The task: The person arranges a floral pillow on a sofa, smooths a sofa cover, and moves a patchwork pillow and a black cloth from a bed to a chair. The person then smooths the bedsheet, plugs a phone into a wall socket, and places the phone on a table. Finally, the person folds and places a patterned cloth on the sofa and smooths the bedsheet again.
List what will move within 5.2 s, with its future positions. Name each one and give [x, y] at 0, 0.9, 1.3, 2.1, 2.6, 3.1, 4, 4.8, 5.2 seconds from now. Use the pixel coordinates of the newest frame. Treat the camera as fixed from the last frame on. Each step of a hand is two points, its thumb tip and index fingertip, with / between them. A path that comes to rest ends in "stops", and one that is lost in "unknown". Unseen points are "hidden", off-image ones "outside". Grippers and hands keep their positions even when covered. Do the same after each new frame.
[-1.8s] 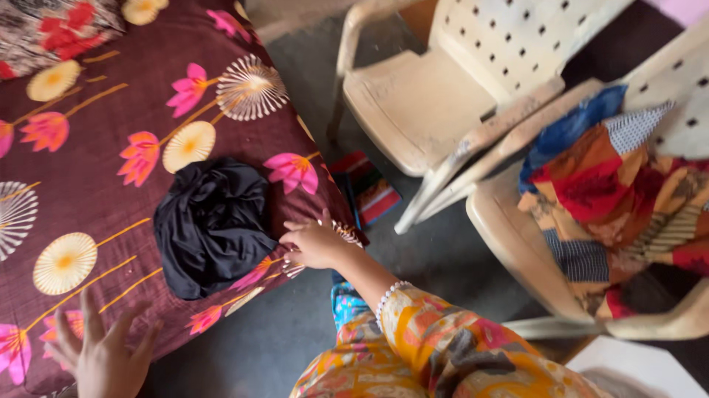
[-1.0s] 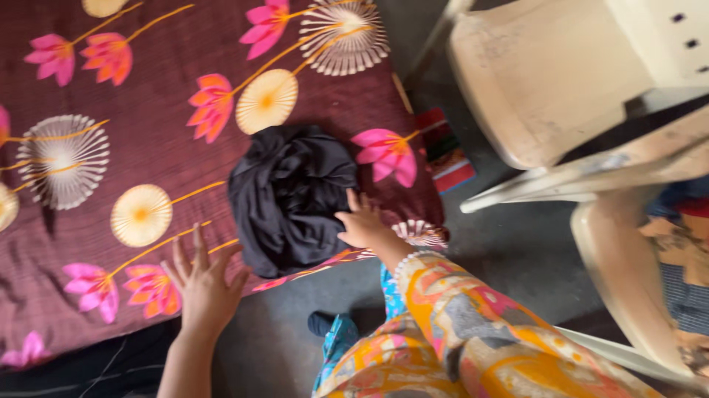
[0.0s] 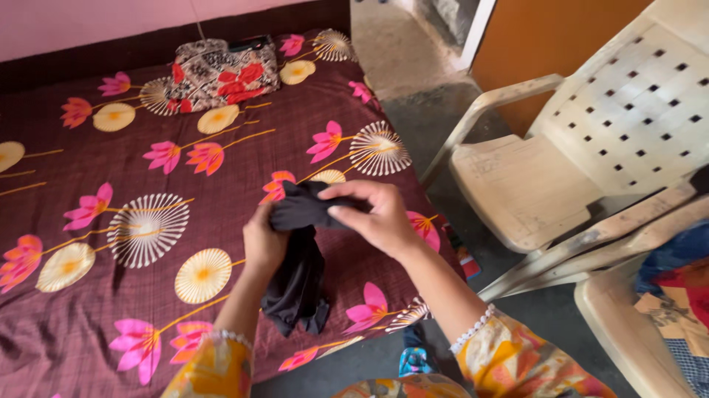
black cloth: [297, 249] [544, 162] [563, 186] [563, 186] [563, 186] [563, 186] hidden hidden hidden
left hand: [292, 221]/[280, 200] [141, 355]/[121, 348] [154, 376]/[133, 365] outside/[143, 381] [256, 336]/[233, 320] [357, 296]/[324, 279] [367, 252]/[329, 259] [338, 265]/[303, 304] [339, 261]/[301, 309]
right hand: [335, 213]/[327, 197] [539, 131]/[552, 105] [452, 139]/[457, 115] [393, 245]/[388, 229] [468, 205]/[462, 192] [461, 177]/[452, 169] [382, 198]/[374, 193] [307, 240]/[303, 241] [263, 290]/[254, 288]

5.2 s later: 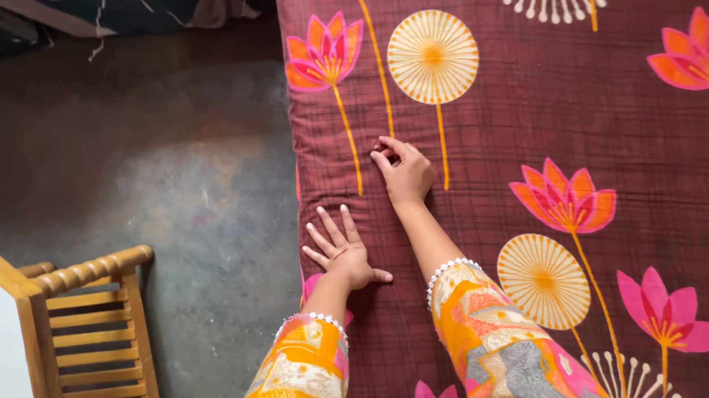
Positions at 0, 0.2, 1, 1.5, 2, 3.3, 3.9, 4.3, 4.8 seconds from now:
left hand: [394, 280]/[338, 206] [393, 281]/[338, 210] [390, 279]/[339, 211] [393, 281]/[339, 207] [389, 278]/[334, 206] outside outside outside outside
right hand: [374, 154]/[382, 141] [370, 142]/[377, 139] [415, 192]/[463, 168] [491, 187]/[524, 159] [543, 212]/[587, 187] outside outside outside outside

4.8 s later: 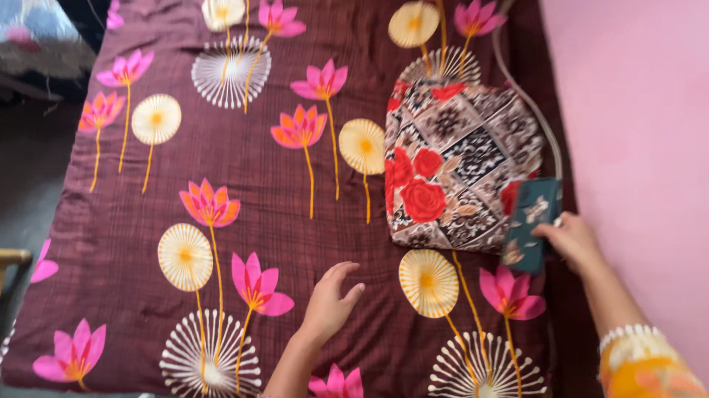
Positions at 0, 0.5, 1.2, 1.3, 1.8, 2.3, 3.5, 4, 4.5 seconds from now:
phone in teal case: [531, 224] [458, 235] hidden hidden hidden hidden hidden hidden outside
white charging cable: [530, 102] [530, 102] [572, 94] [519, 116] [703, 73] outside outside hidden hidden
left hand: [363, 286]/[356, 264] [454, 257]/[455, 241] unknown
right hand: [533, 229]/[541, 225] [499, 259]/[482, 239] unknown

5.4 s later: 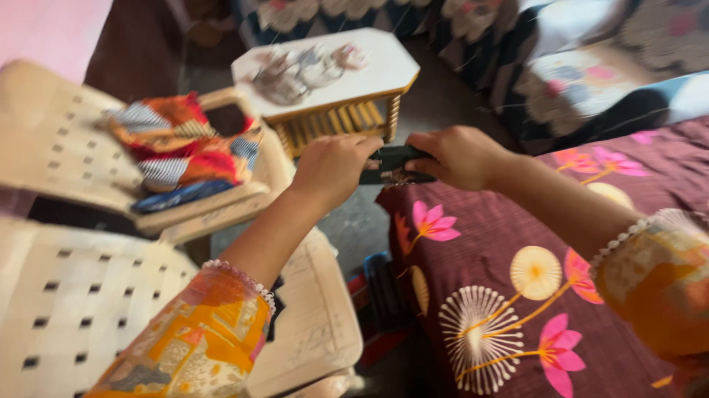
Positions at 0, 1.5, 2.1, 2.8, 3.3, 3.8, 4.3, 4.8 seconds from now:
phone in teal case: [393, 165] [321, 303] stops
patterned cloth with red roses: outside outside outside outside outside [620, 285] [527, 202] [415, 94]
left hand: [371, 163]/[374, 148] [446, 307]/[453, 290] outside outside outside [640, 243]/[683, 244] [506, 184]/[524, 164] [398, 84]/[400, 61]
right hand: [414, 171]/[421, 157] [481, 348]/[477, 339] outside outside outside outside [555, 209]/[605, 162] [427, 129]/[464, 76]

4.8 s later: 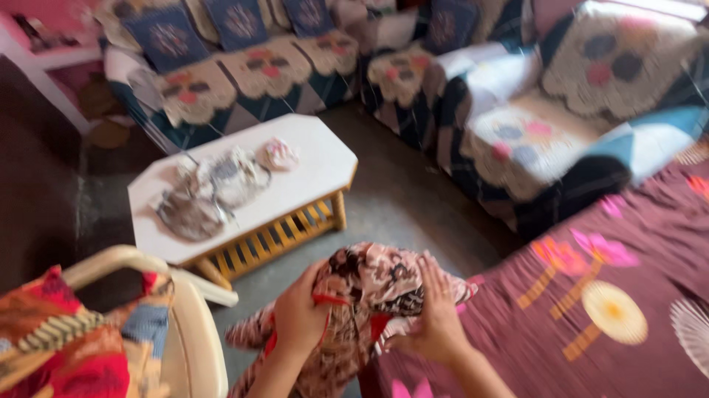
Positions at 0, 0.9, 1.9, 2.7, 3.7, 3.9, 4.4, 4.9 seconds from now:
patterned cloth with red roses: [360, 310] [336, 144] [440, 41] [483, 10] hidden hidden hidden hidden
left hand: [331, 294]/[326, 259] [331, 100]/[321, 81] [418, 11]/[416, 10] [473, 10]/outside [528, 68]/[564, 49] [533, 73]/[571, 52] [549, 85]/[587, 64] [580, 135]/[622, 127]
right hand: [388, 343]/[424, 264] [367, 128]/[375, 115] outside outside [504, 107]/[519, 108] [510, 117]/[526, 118] [532, 135]/[547, 137] [533, 212]/[542, 219]

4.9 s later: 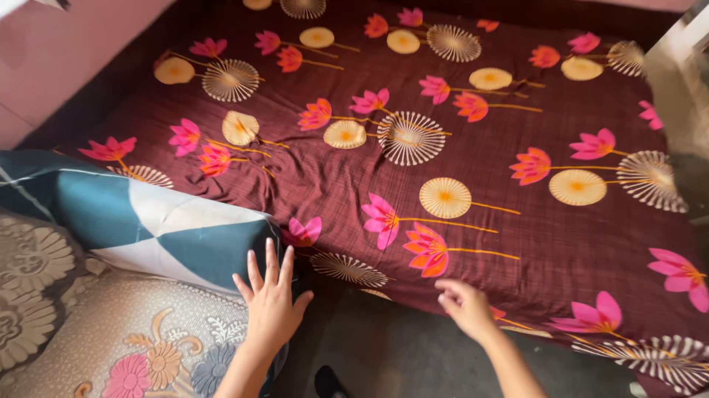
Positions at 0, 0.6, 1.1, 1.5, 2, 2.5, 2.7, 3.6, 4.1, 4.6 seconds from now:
maroon floral bedsheet: [412, 144] [412, 144] [429, 180] [448, 157] [437, 119] [425, 80] [411, 74] [382, 83] [379, 44] [383, 84]
left hand: [311, 297]/[291, 245] [340, 330]/[330, 289] [388, 337]/[383, 293] [411, 324]/[400, 274] [376, 254]/[366, 225] [331, 142]/[333, 139] [327, 126]/[331, 119] [335, 208]/[348, 203] [349, 217]/[362, 209] [350, 246]/[354, 223]
right hand: [441, 300]/[439, 286] [451, 321]/[458, 333] [460, 327]/[456, 328] [519, 318]/[515, 307] [535, 245]/[527, 242] [582, 134]/[578, 128] [546, 124]/[544, 124] [446, 222]/[445, 211] [450, 229]/[433, 222] [440, 232]/[437, 230]

